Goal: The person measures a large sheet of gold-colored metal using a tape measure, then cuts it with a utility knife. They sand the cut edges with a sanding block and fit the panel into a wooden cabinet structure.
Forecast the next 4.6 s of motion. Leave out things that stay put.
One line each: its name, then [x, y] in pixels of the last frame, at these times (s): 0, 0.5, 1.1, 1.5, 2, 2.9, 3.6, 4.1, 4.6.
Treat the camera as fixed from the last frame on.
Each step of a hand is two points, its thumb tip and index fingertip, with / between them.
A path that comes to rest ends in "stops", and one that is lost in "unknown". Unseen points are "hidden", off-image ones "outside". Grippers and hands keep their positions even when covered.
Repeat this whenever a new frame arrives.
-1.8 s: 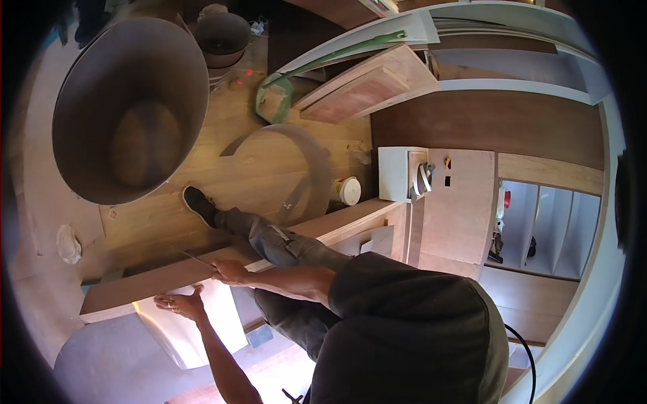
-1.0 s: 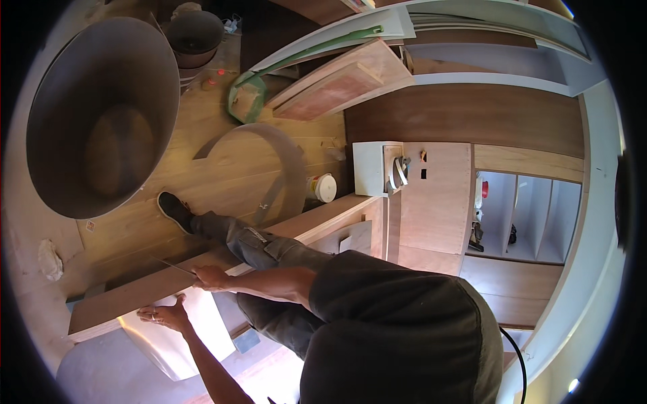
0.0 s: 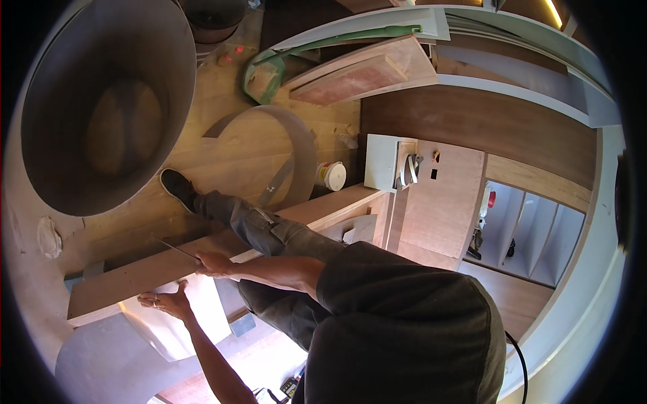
metal hand file: [182, 251] [185, 250] [198, 242] [234, 281] [192, 311] [197, 302] stops
left hand: [182, 283]/[140, 296] [182, 277]/[139, 290] [183, 268]/[141, 286] [177, 264]/[141, 277] [179, 273]/[135, 286] [185, 274]/[141, 286] [184, 267]/[145, 281] [161, 281]/[137, 287] [236, 244]/[204, 247]
right hand: [198, 274]/[200, 261] [198, 269]/[199, 254] [203, 254]/[203, 244] [258, 284]/[255, 276] [212, 309]/[204, 304] [232, 284]/[222, 277] [258, 210]/[253, 203] [229, 208]/[224, 199] [236, 150]/[234, 146]

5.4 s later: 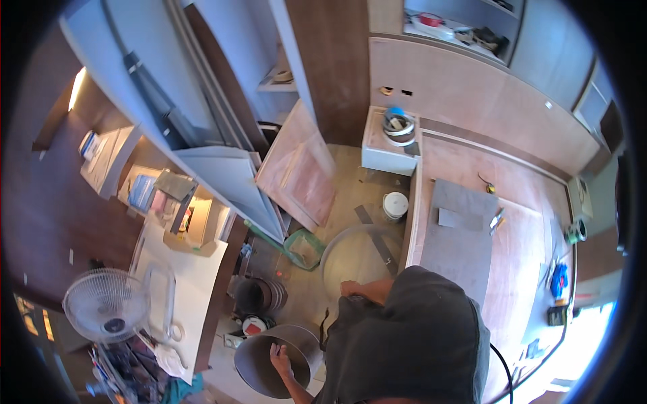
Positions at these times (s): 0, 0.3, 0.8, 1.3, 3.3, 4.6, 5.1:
yellow tape measure: [490, 189] [490, 189] [490, 189] [490, 189] [497, 177] [364, 231] [313, 282]
left hand: [285, 345]/[274, 341] [323, 325]/[314, 316] [314, 349]/[309, 345] [318, 341]/[316, 339] [388, 227]/[382, 226] [371, 256]/[368, 254] [328, 289]/[330, 293]
right hand: [341, 292]/[342, 290] [369, 284]/[371, 283] [375, 289]/[376, 291] [390, 277]/[390, 277] [494, 181]/[502, 177] [400, 192]/[400, 193] [356, 207]/[357, 211]

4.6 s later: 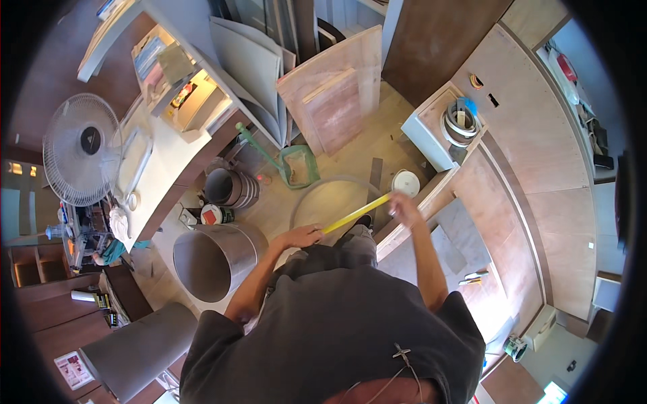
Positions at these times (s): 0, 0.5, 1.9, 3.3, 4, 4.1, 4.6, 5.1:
yellow tape measure: [315, 233] [252, 247] [267, 97] [262, 106] [249, 115] [251, 114] [264, 131] [240, 151]
left hand: [323, 236]/[325, 230] [268, 240]/[270, 243] [262, 115]/[258, 125] [264, 111]/[262, 121] [254, 112]/[252, 122] [255, 110]/[252, 119] [266, 138]/[262, 141] [247, 162]/[241, 159]
right hand: [393, 194]/[392, 196] [342, 178]/[340, 182] [342, 58]/[340, 63] [337, 98]/[335, 100] [364, 176]/[363, 180] [371, 171]/[369, 173] [343, 133]/[337, 134] [317, 142]/[312, 142]

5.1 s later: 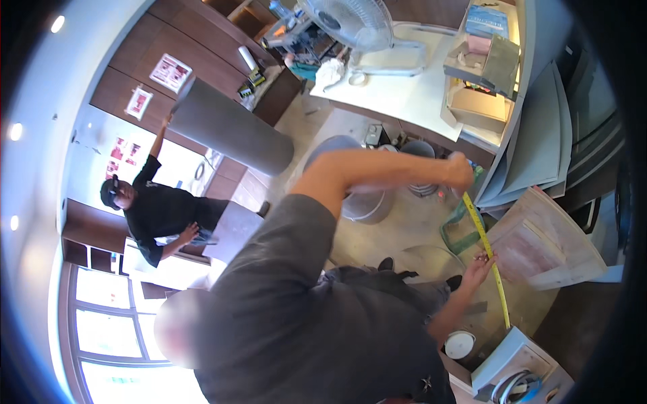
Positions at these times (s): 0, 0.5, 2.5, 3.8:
yellow tape measure: [461, 186] [474, 111] [536, 156] [538, 162]
left hand: [454, 194]/[455, 185] [491, 132]/[493, 127] [535, 158]/[537, 152] [535, 164]/[538, 159]
right hand: [494, 253]/[493, 245] [484, 230]/[478, 221] [438, 331]/[435, 324] [440, 326]/[437, 320]

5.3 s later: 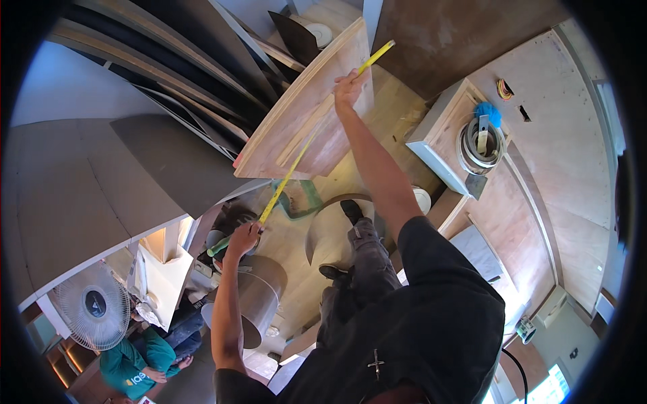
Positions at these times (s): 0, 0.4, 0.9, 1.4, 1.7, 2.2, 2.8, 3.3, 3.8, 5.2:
yellow tape measure: [254, 231] [250, 223] [236, 205] [237, 197] [239, 194] [234, 195] [233, 195] [235, 195] [258, 232] [316, 308]
left hand: [257, 224]/[260, 229] [250, 220]/[253, 224] [240, 200]/[243, 206] [242, 191]/[242, 192] [242, 188]/[242, 190] [237, 187]/[237, 195] [232, 185]/[233, 195] [236, 188]/[236, 192] [261, 225]/[258, 230] [321, 311]/[318, 304]
right hand: [355, 70]/[372, 67] [337, 74]/[350, 67] [335, 71]/[351, 62] [337, 70]/[354, 62] [328, 98]/[333, 88] [280, 153]/[278, 131] [276, 154]/[273, 132] [293, 161]/[292, 148] [317, 173]/[314, 171] [305, 257]/[309, 257]

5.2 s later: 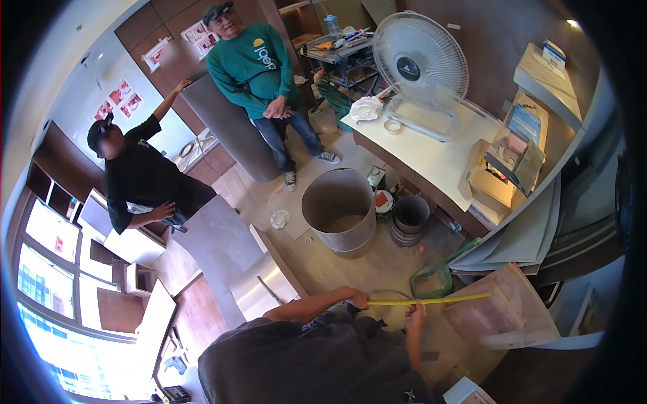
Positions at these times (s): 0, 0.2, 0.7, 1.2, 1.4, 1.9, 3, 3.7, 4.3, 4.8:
yellow tape measure: [359, 302] [349, 296] [345, 297] [354, 302] hidden hidden hidden hidden hidden hidden
left hand: [364, 310]/[364, 305] [352, 304]/[352, 300] [354, 301]/[354, 297] [367, 301]/[365, 294] [373, 306]/[368, 298] [364, 311]/[367, 303] [313, 359]/[314, 360] [299, 332]/[297, 332] [302, 337]/[300, 338] [299, 342]/[298, 342]
right hand: [418, 299]/[415, 302] [403, 295]/[399, 298] [376, 299]/[374, 297] [397, 299]/[395, 297] [398, 305]/[396, 303] [406, 300]/[407, 303] [315, 299]/[319, 302] [355, 296]/[355, 298] [341, 302]/[341, 301] [333, 293]/[332, 293]

